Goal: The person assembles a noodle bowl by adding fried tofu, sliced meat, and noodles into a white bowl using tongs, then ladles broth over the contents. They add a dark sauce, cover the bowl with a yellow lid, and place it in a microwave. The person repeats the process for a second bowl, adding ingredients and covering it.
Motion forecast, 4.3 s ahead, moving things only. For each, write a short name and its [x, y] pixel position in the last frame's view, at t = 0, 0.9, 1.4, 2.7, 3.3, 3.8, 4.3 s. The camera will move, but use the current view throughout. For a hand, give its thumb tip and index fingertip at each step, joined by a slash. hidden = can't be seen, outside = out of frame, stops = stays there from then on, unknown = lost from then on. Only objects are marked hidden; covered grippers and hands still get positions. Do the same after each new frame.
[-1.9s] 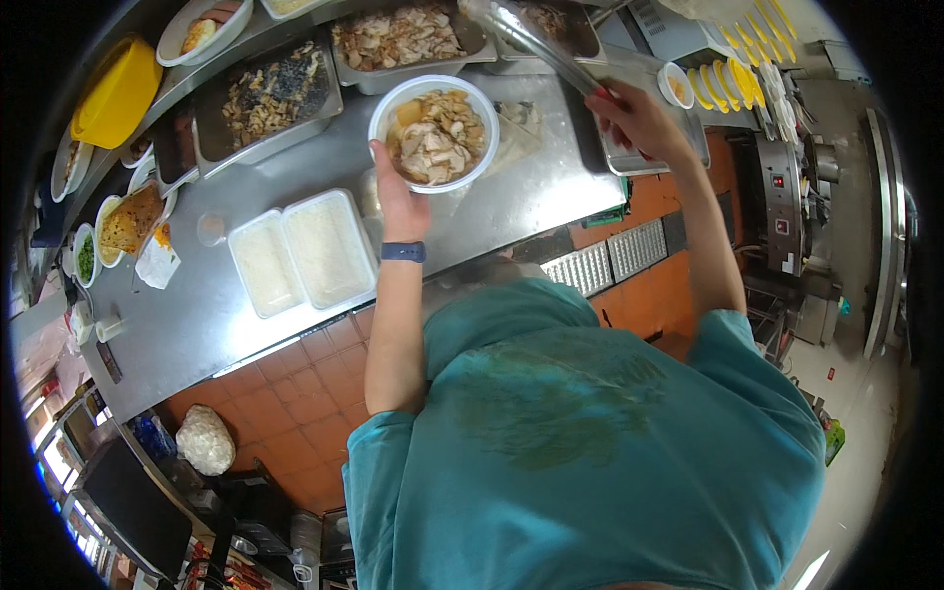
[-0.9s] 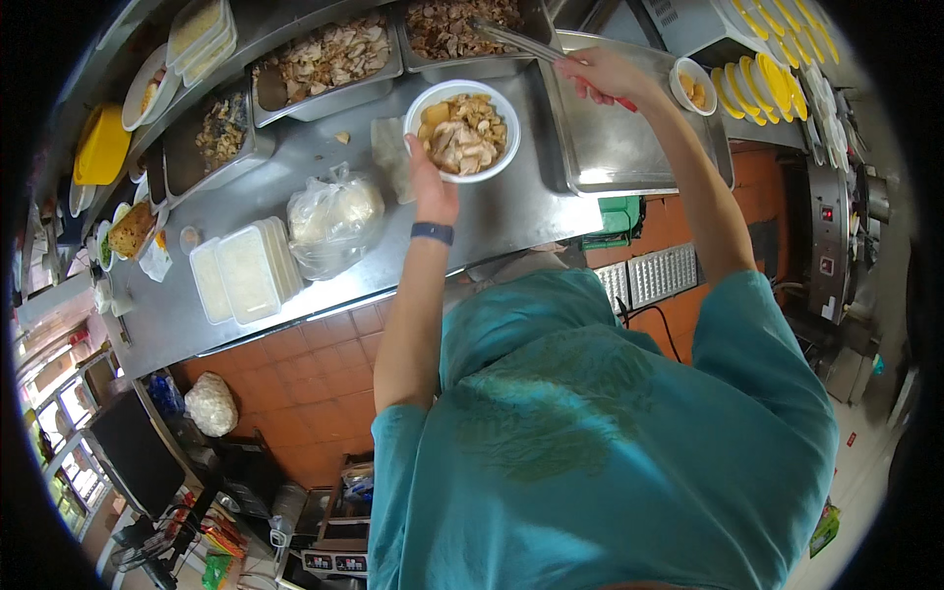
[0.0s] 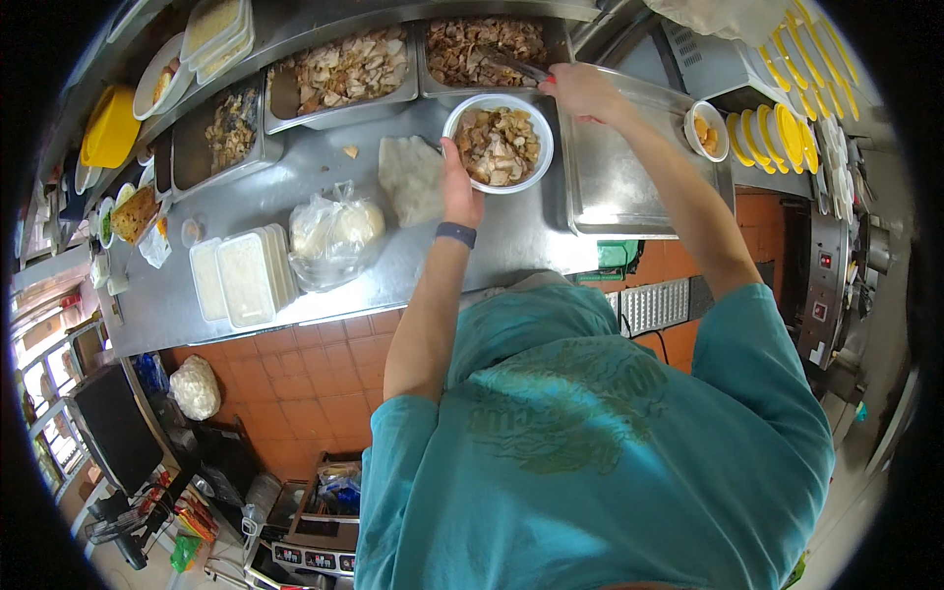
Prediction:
white plastic bowl: [497, 143] [484, 145] [486, 140] [477, 165] [367, 319] [317, 465] [347, 551]
metal tongs with red handles: [525, 69] [492, 70] [553, 127] [540, 185] [393, 302] [311, 476] [280, 542]
left hand: [442, 139]/[470, 130] [427, 144]/[456, 130] [428, 140]/[458, 126] [415, 162]/[446, 150] [314, 355]/[340, 316] [319, 497]/[310, 469] [374, 569]/[356, 553]
right hand: [537, 84]/[559, 93] [513, 84]/[541, 82] [587, 154]/[603, 170] [597, 208]/[607, 205] [460, 302]/[449, 269] [329, 470]/[312, 458] [284, 536]/[287, 530]

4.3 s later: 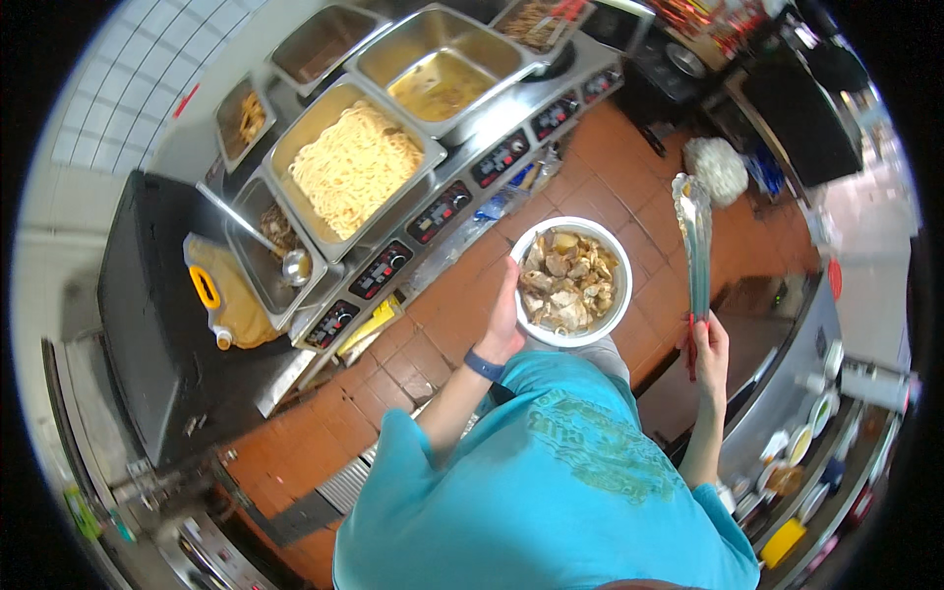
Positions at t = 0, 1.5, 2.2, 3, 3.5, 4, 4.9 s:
white plastic bowl: [571, 282] [294, 196] [278, 173] [275, 182] [283, 175] stops
metal tongs with red handles: [695, 265] [276, 116] [246, 91] [259, 125] [285, 104] [261, 106] [289, 97]
left hand: [507, 257]/[543, 253] [267, 230]/[285, 211] [247, 207]/[264, 188] [243, 222]/[261, 196] [247, 215]/[268, 192] stops
right hand: [695, 320]/[686, 318] [286, 111]/[294, 109] [266, 71]/[279, 67] [275, 85]/[273, 78] [302, 64]/[301, 51] [277, 73]/[280, 66] [307, 62]/[311, 54]

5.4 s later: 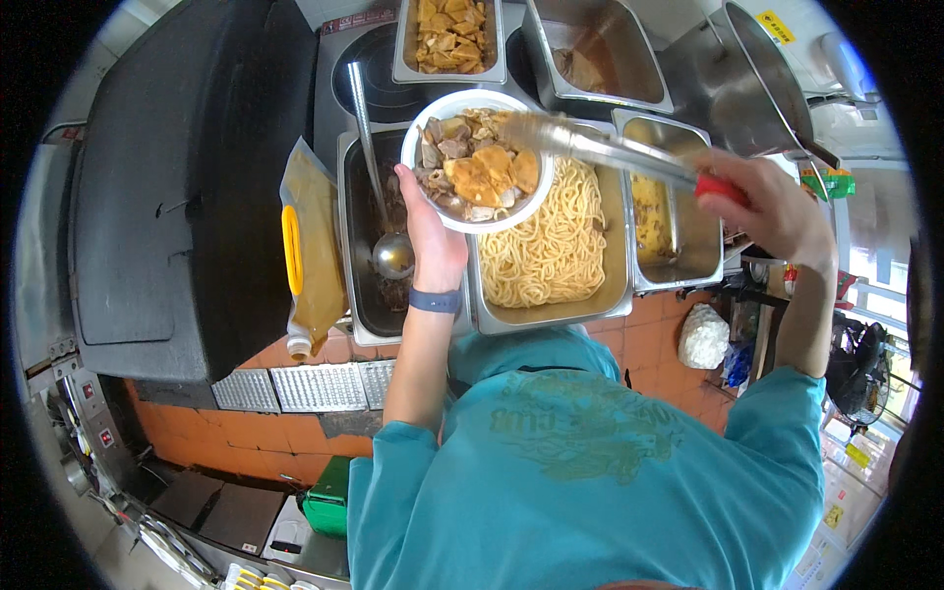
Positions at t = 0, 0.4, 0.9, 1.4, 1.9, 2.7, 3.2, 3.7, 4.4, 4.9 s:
white plastic bowl: [478, 161] [484, 183] [473, 190] [462, 177] [450, 171] [461, 160] [457, 173] [455, 197] stops
metal tongs with red handles: [622, 155] [476, 2] outside [554, 27] [610, 132] [604, 162] [586, 89] [448, 21] [466, 7] outside
left hand: [398, 168]/[433, 148] [401, 192]/[437, 170] [396, 202]/[431, 179] [384, 192]/[418, 168] [370, 192]/[401, 164] [380, 176]/[416, 147] [375, 188]/[411, 159] [371, 216]/[410, 187] [383, 212]/[422, 187] [377, 210]/[418, 185]
right hand: [698, 198]/[691, 162] [516, 17]/[527, 9] outside [619, 41]/[614, 50] [701, 162]/[683, 145] [704, 200]/[690, 161] [665, 128]/[656, 104] [486, 34]/[498, 30] [505, 2]/[515, 2] outside

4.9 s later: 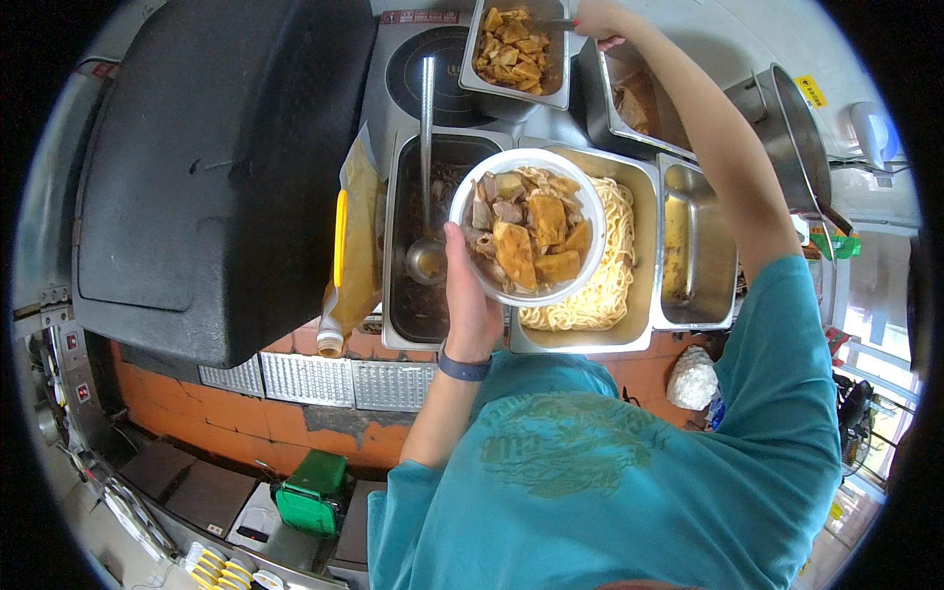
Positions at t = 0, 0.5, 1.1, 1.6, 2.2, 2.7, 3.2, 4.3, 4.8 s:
white plastic bowl: [527, 227] [518, 215] [610, 261] [595, 351] [571, 402] [682, 385] [702, 361] [714, 327] [711, 324]
metal tongs with red handles: [549, 25] [664, 147] [740, 310] [707, 312] [636, 316] stops
metal tongs with red handles: [754, 280] [754, 280] [754, 280] [754, 280] [754, 280] [752, 269] [757, 271] [782, 303] [751, 313]
left hand: [445, 225]/[481, 205] [439, 213]/[472, 190] [553, 258]/[565, 230] [560, 386]/[556, 343] [558, 451]/[526, 405] [681, 418]/[661, 385] [687, 381]/[681, 358] [698, 335]/[695, 317] [694, 332]/[692, 317]
right hand: [578, 31]/[588, 33] [741, 193]/[725, 181] [771, 354]/[771, 317] [717, 349]/[718, 320] [756, 281]/[758, 267] [770, 281]/[772, 263] [776, 290]/[776, 269] [801, 326]/[800, 318] [772, 324]/[775, 311]

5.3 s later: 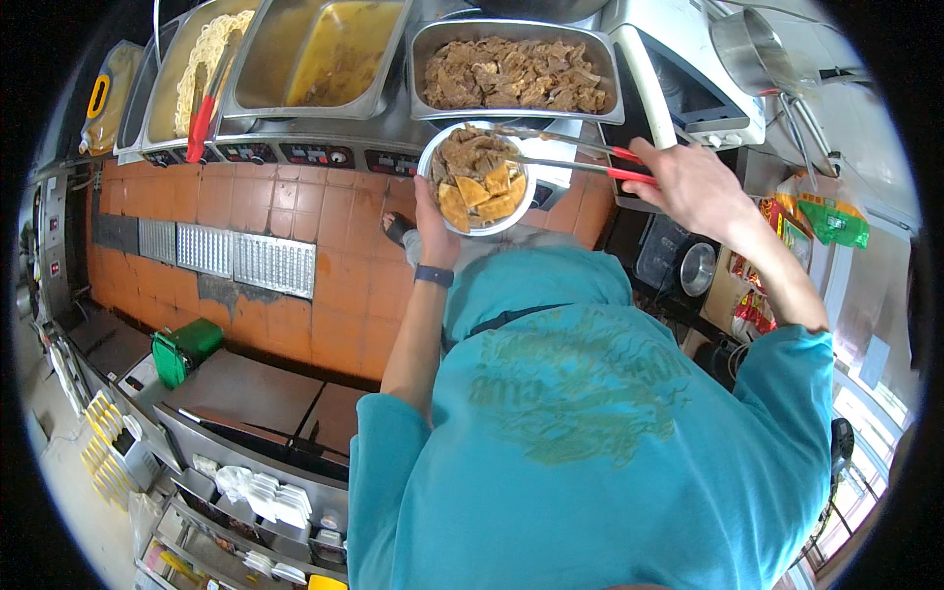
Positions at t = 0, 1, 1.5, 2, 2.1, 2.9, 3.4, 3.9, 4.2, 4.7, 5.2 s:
white plastic bowl: [476, 177] [478, 167] [479, 166] [479, 169] [480, 168] [477, 169] [440, 216] [427, 111] [430, 26] outside outside
metal tongs with red handles: [575, 153] [627, 101] [594, 174] [613, 147] [614, 117] [600, 164] [565, 89] [579, 94] stops
left hand: [417, 178]/[441, 165] [416, 166]/[439, 153] [417, 167]/[443, 154] [418, 170]/[442, 155] [419, 171]/[443, 156] [415, 172]/[440, 157] [367, 222]/[401, 197] [325, 119]/[373, 90] [326, 22]/[378, 10] outside outside
right hand: [634, 187]/[645, 159] [689, 140]/[695, 128] [656, 217]/[666, 186] [659, 192]/[671, 170] [652, 160]/[663, 139] [656, 203]/[664, 173] [616, 84]/[619, 46] unknown

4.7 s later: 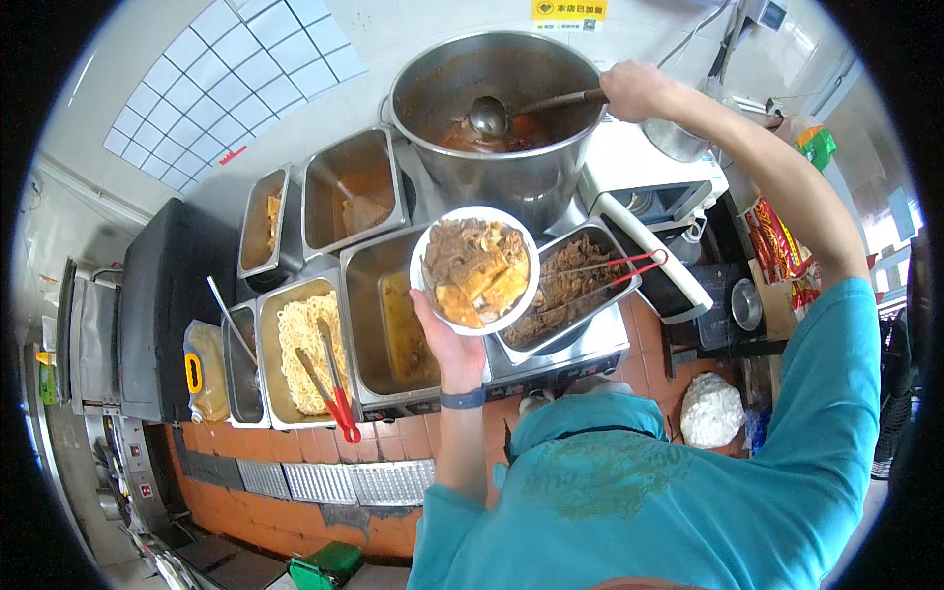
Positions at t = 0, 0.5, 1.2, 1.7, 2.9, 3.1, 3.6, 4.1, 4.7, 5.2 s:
white plastic bowl: [475, 270] [476, 265] [473, 229] [477, 225] [462, 231] [462, 228] [467, 252] [469, 248] [472, 224] [476, 230]
long metal ladle with a dark handle: [543, 105] [532, 123] [591, 68] [631, 120] [614, 108] [617, 85] [560, 102] [571, 110] [636, 89] [657, 144]
left hand: [413, 292]/[438, 263] [413, 284]/[440, 260] [405, 243]/[436, 223] [396, 231]/[436, 211] [382, 239]/[418, 218] [386, 238]/[420, 214] [396, 263]/[424, 238] [400, 260]/[426, 236] [397, 230]/[431, 207] [399, 231]/[438, 209]
right hand: [621, 100]/[626, 100] [604, 116]/[625, 122] [770, 94]/[781, 97] [849, 185]/[839, 145] [833, 201]/[825, 158] [809, 186]/[800, 149] [651, 93]/[643, 88] [673, 100]/[680, 104] [821, 144]/[808, 122] [849, 229]/[840, 210]

